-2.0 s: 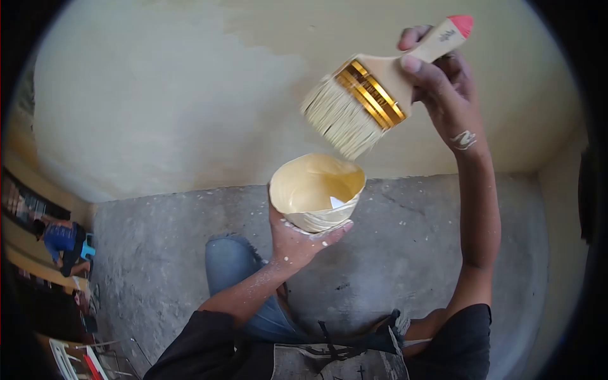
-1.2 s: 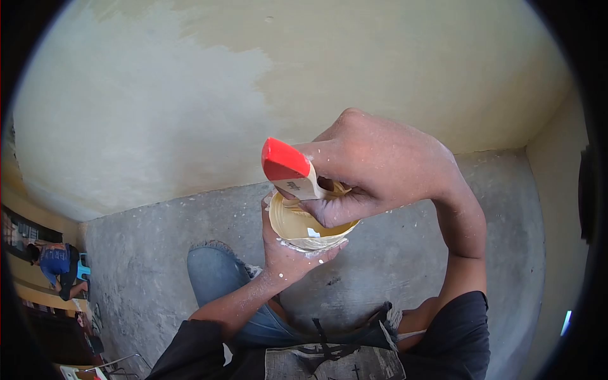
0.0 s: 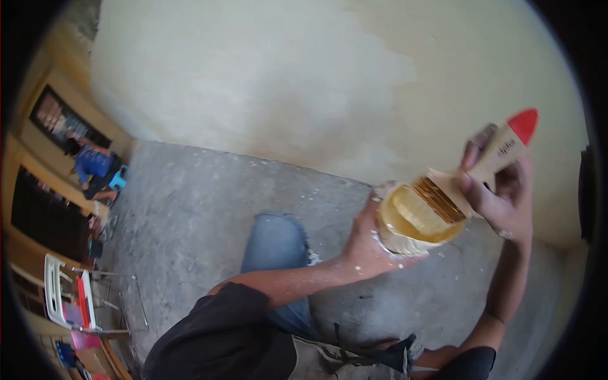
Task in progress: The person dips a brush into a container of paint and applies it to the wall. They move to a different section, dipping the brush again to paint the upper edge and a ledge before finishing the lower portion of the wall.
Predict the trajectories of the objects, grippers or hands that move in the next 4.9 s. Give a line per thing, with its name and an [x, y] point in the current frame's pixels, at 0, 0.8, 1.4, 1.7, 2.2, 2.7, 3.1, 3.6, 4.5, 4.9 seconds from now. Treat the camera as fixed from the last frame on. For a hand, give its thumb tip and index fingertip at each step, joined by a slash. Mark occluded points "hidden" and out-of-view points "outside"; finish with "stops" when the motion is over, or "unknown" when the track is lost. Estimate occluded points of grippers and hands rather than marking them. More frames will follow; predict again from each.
wooden paintbrush with red tip: [458, 186] [471, 174] [480, 171] [537, 178] [542, 185] [526, 168] [526, 155] [493, 137] [420, 219] [427, 215]
cream-colored paint container: [418, 220] [389, 205] [395, 210] [376, 195] [381, 196] [379, 196] [373, 193] [366, 188] [327, 179] [355, 187]
left hand: [421, 255]/[398, 186] [410, 238]/[371, 177] [413, 242]/[381, 186] [394, 225]/[374, 180] [398, 222]/[375, 174] [397, 229]/[365, 174] [387, 226]/[354, 174] [384, 222]/[347, 173] [355, 209]/[308, 159] [380, 220]/[336, 162]
right hand: [464, 181]/[471, 156] [478, 160]/[478, 146] [491, 155]/[489, 141] [538, 186]/[535, 170] [546, 185]/[545, 173] [534, 160]/[534, 152] [539, 145]/[534, 142] [507, 134]/[492, 132] [416, 227]/[419, 222] [423, 223]/[426, 219]

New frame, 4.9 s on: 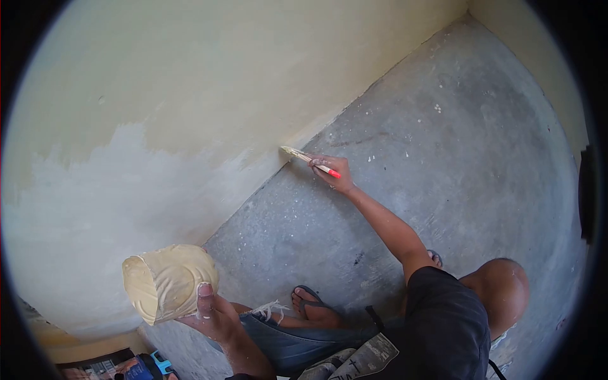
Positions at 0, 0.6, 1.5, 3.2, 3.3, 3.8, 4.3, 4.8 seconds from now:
wooden paintbrush with red tip: [310, 161] [302, 164] [271, 197] [288, 168] [316, 148] [254, 208] [341, 119] [372, 103]
cream-colored paint container: [169, 283] [171, 281] [167, 287] hidden [157, 304] stops
left hand: [202, 284]/[153, 276] [204, 283]/[153, 275] [190, 289]/[148, 278] unknown
right hand: [315, 169]/[312, 164] [302, 176]/[302, 172] [276, 205]/[272, 203] [292, 180]/[292, 178] [317, 157]/[317, 155] [264, 208]/[263, 206] [338, 130]/[338, 127] [365, 113]/[364, 110]

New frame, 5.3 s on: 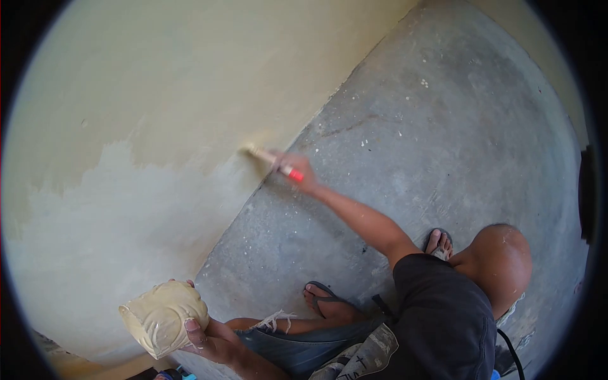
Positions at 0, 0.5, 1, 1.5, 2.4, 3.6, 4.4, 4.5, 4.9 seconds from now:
wooden paintbrush with red tip: [271, 160] [268, 151] [308, 119] [252, 203] [281, 165] [275, 165] [242, 144] [226, 186] [356, 25]
right hand: [279, 171]/[279, 170] [268, 173]/[265, 173] [303, 127]/[302, 126] [262, 210]/[262, 209] [288, 173]/[287, 172] [274, 178]/[272, 178] [251, 155]/[247, 155] [244, 178]/[240, 179] [346, 41]/[345, 38]

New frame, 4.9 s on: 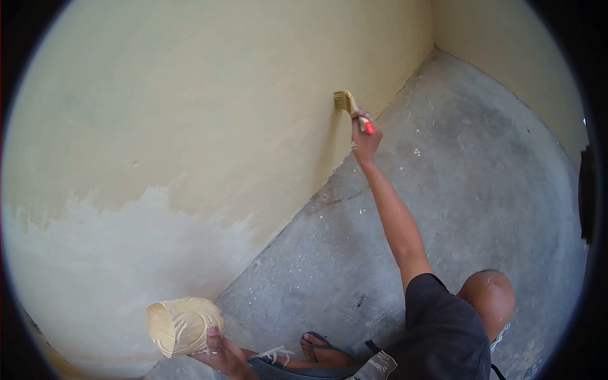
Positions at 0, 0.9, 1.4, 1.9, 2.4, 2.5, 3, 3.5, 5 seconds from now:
wooden paintbrush with red tip: [354, 110] [233, 197] [343, 93] [238, 197] hidden hidden hidden hidden hidden
cream-colored paint container: [185, 326] [185, 328] [181, 336] [122, 325] hidden hidden hidden hidden hidden
left hand: [208, 329]/[171, 320] [210, 331]/[172, 323] [207, 336]/[165, 330] [160, 304]/[113, 282] unknown
right hand: [345, 124]/[345, 122] [240, 209]/[238, 208] [333, 107]/[331, 104] [246, 199]/[254, 191] unknown

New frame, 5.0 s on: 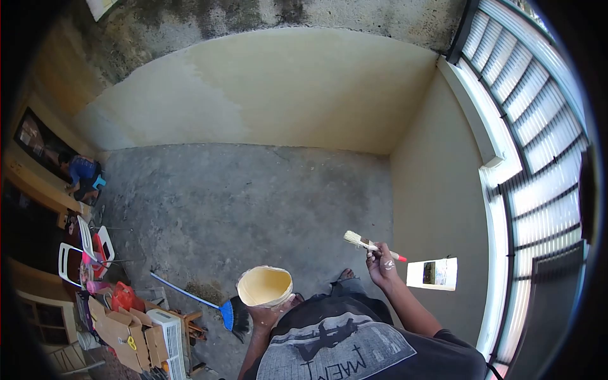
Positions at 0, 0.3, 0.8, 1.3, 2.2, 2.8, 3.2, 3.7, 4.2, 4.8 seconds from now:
wooden paintbrush with red tip: [372, 247] [353, 271] [349, 292] [345, 297] [385, 307] [287, 368] [275, 347] [278, 342] [283, 342] [288, 336]
cream-colored paint container: [265, 288] [240, 301] [239, 311] [238, 313] [256, 316] [289, 324] [283, 329] [286, 329] [286, 327] [276, 322]
left hand: [297, 299]/[266, 274] [267, 311]/[234, 292] [264, 324]/[236, 300] [263, 325]/[229, 304] [279, 330]/[246, 307] [306, 341]/[277, 309] [302, 344]/[273, 314] [303, 344]/[273, 314] [303, 342]/[274, 312] [295, 336]/[265, 306]
right hand: [378, 242]/[375, 245] [360, 267]/[354, 266] [359, 283]/[350, 288] [353, 295]/[349, 298] [387, 307]/[387, 300] [287, 376]/[283, 367] [280, 353]/[271, 343] [284, 349]/[276, 340] [287, 349]/[280, 341] [283, 341]/[288, 332]

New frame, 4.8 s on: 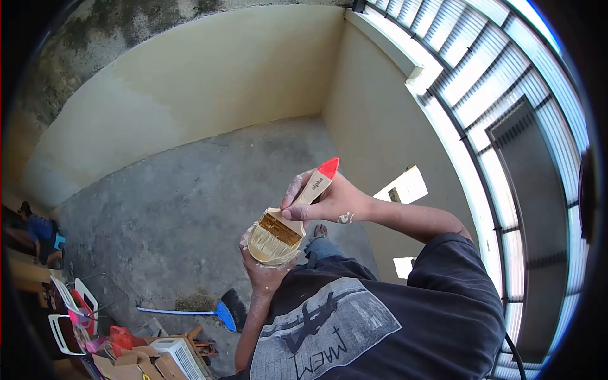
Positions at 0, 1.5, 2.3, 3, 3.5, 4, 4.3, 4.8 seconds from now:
wooden paintbrush with red tip: [292, 215] [301, 55] [279, 32] [363, 38] [391, 59] [381, 42] [388, 42] [402, 60]
cream-colored paint container: [273, 244] [260, 76] [263, 37] [314, 20] [332, 19] [331, 16] [334, 20] [336, 23]
left hand: [298, 254]/[254, 230] [277, 86]/[256, 69] [264, 46]/[266, 33] [314, 26]/[316, 21] [330, 24]/[333, 19] [330, 21]/[333, 17] [332, 25]/[335, 21] [334, 29]/[337, 23]
right hand: [289, 221]/[290, 214] [302, 50]/[304, 55] [281, 29]/[285, 33] [361, 37]/[363, 39] [390, 57]/[391, 59] [380, 42]/[382, 42] [385, 42]/[387, 41] [398, 59]/[401, 58]

